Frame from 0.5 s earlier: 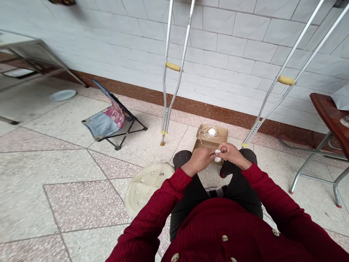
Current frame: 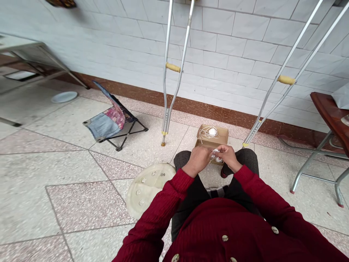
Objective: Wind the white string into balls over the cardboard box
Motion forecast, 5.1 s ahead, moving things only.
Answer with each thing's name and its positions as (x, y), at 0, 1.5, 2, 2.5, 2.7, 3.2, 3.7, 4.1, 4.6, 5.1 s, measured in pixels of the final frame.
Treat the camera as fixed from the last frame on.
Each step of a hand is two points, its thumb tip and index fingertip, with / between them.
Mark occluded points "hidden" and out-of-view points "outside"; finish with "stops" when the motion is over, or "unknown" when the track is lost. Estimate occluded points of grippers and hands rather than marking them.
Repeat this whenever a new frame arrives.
small white string bundle: (215, 153) (219, 156) (216, 172) (217, 166) (221, 146) (220, 148) (213, 157) (213, 159) (214, 147) (218, 143)
left hand: (212, 153)/(210, 156) (209, 146)/(210, 151) (213, 150)/(213, 154) (212, 148)/(214, 149) (218, 154)/(217, 158) (217, 150)/(214, 154) (212, 144)/(212, 147) (211, 146)/(211, 150) (212, 150)/(213, 154) (217, 151)/(216, 154)
right hand: (212, 152)/(216, 152) (221, 155)/(223, 155) (218, 167)/(218, 166) (219, 164)/(221, 163) (223, 146)/(225, 147) (221, 148)/(225, 149) (216, 157)/(220, 156) (217, 157)/(218, 155) (218, 146)/(218, 142) (222, 143)/(223, 139)

